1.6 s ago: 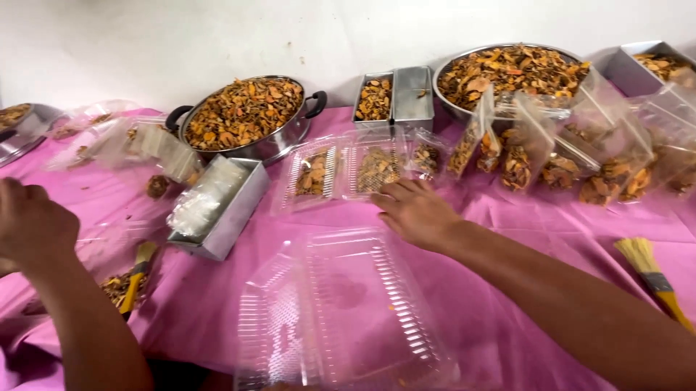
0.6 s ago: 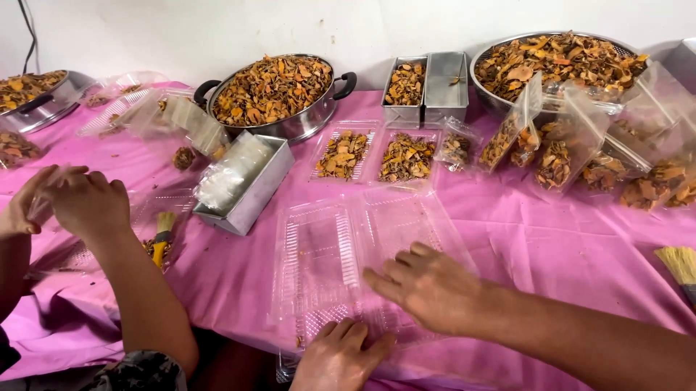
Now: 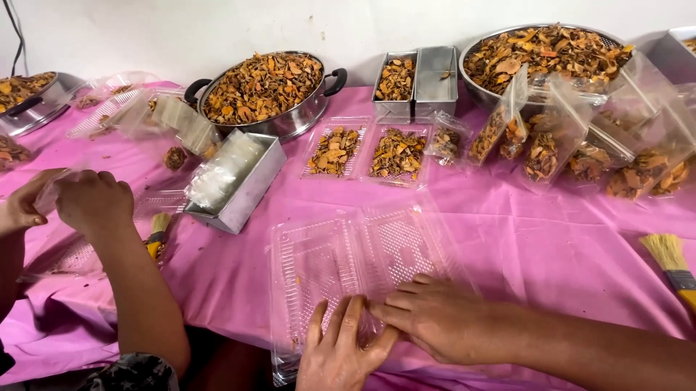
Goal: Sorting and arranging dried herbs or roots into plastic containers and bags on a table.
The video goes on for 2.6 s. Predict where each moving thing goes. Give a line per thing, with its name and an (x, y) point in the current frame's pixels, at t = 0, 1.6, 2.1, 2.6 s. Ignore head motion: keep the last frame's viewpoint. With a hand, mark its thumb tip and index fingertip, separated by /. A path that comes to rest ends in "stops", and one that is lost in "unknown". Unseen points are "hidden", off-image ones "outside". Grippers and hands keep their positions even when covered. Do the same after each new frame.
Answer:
empty clear plastic clamshell container: (353, 310) (248, 299) (346, 188) (339, 191)
empty clear plastic clamshell container: (364, 272) (247, 291) (345, 185) (339, 187)
clear clamshell container of dried root slices: (367, 152) (390, 259) hidden hidden
left hand: (373, 325)/(390, 317) (211, 212)/(211, 208) (197, 222)/(185, 223) (346, 245)/(353, 207)
right hand: (396, 360)/(371, 306) (432, 325)/(408, 306) unknown

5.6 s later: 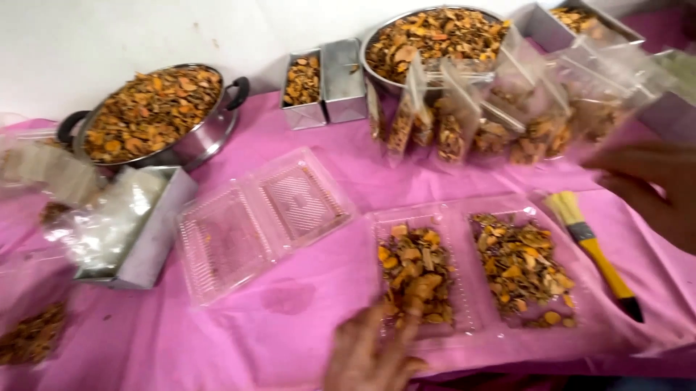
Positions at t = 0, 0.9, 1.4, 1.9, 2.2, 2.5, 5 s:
yellow-handled paintbrush: (593, 252) (475, 265) (414, 272) (450, 248) (449, 224) (450, 205) (535, 253)
left hand: (424, 359)/(412, 316) (403, 351)/(392, 339) (399, 352)/(398, 350) (404, 345)/(404, 345) (410, 332)/(410, 338) (408, 330)/(410, 338) (275, 295)/(260, 253)

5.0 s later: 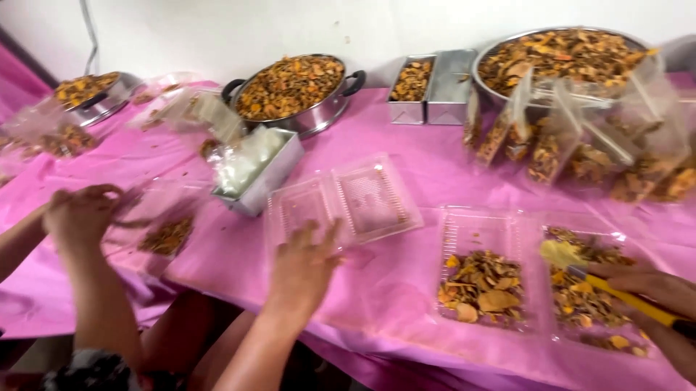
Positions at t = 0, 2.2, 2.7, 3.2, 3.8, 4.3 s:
yellow-handled paintbrush: (609, 288) (679, 321) (656, 322) (643, 309) (498, 247) (477, 237)
right hand: (616, 304)/(603, 286) (686, 356)/(685, 318) (671, 355)/(668, 322) (654, 326)/(629, 295) (501, 257)/(479, 235) (478, 248)/(461, 235)

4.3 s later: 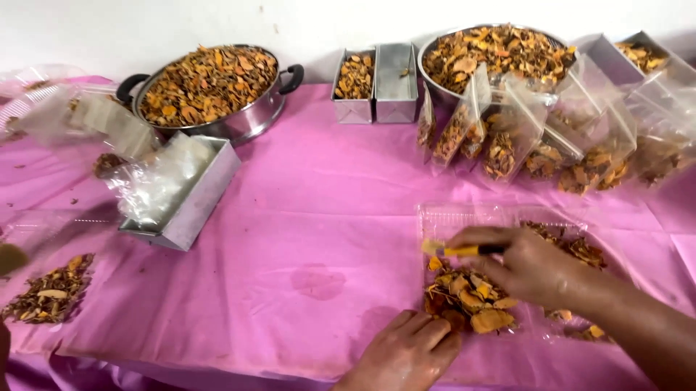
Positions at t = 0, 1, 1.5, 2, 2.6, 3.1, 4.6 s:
yellow-handled paintbrush: (465, 250) (610, 294) (570, 327) (638, 269) (654, 298) (642, 310) (617, 313)
small orange dried root slice: hidden hidden (536, 292) (521, 237) (512, 233) stops
large oblong orange root slice: (490, 320) (490, 320) (490, 320) (490, 320) (490, 320) hidden (458, 218)
left hand: (441, 346)/(460, 336) (442, 307)/(450, 298) (461, 274)/(474, 278) (447, 229)/(452, 236) (437, 273)/(451, 288) (454, 325)/(469, 318) (439, 205)/(455, 195)
right hand: (469, 262)/(447, 248) (603, 302)/(581, 270) (564, 345)/(550, 315) (663, 277)/(645, 257) (688, 306)/(673, 283) (675, 320)/(661, 294) (621, 318)/(620, 302)

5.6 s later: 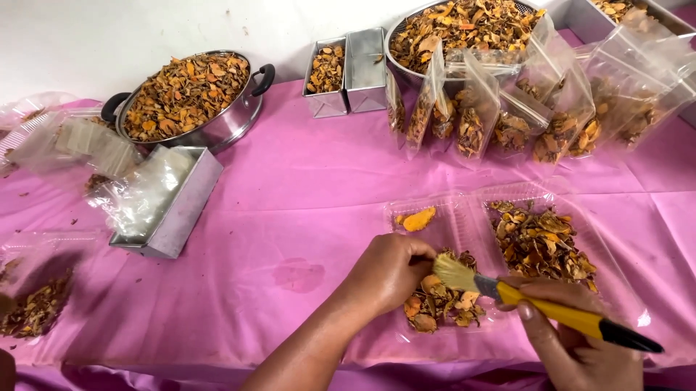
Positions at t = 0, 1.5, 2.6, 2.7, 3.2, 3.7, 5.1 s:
yellow-handled paintbrush: (533, 303) (577, 315) (607, 299) (604, 298) (608, 301) (575, 307) (608, 294)
left hand: (439, 267)/(445, 270) (444, 299)/(438, 309) (402, 217)/(401, 222) (409, 239)/(414, 240) (423, 287)/(446, 289) (456, 282)/(466, 254) (456, 317)/(458, 319)
right hand: (526, 311)/(523, 291) (586, 324)/(585, 304) (632, 300)/(618, 277) (631, 302)/(617, 274) (633, 302)/(616, 280) (593, 316)/(586, 294) (634, 299)/(621, 277)

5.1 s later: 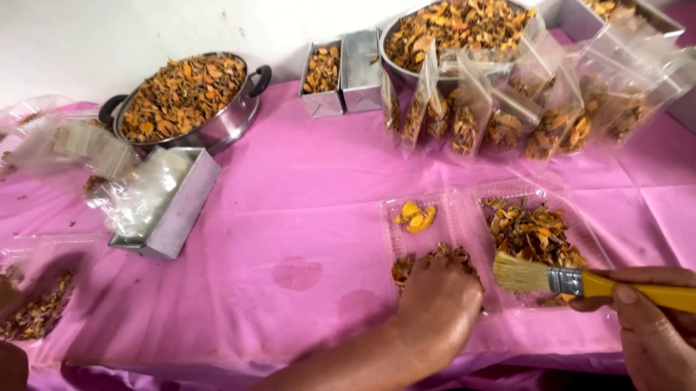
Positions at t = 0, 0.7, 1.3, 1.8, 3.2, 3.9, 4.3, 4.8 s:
yellow-handled paintbrush: (598, 285) (609, 288) (570, 285) (593, 284) (582, 295) (527, 328) (577, 265) (591, 274)
tan dried root slice: hidden hidden (459, 264) (419, 210) (426, 212) (426, 212) (426, 212) hidden
broad tan dried root slice: hidden hidden hidden hidden hidden (446, 256) (453, 262) (422, 211)
left hand: (452, 311)/(453, 312) (447, 316)/(453, 323) (452, 274)/(456, 270) (416, 207)/(413, 216) (404, 278)/(437, 239) (436, 248)/(446, 255) (442, 254)/(448, 251) (418, 207)/(417, 209)
right hand: (622, 288)/(610, 267) (635, 292)/(618, 271) (579, 293)/(573, 276) (618, 285)/(601, 266) (602, 295)/(595, 277) (520, 324)/(505, 309) (611, 266)/(592, 252) (612, 269)/(603, 261)

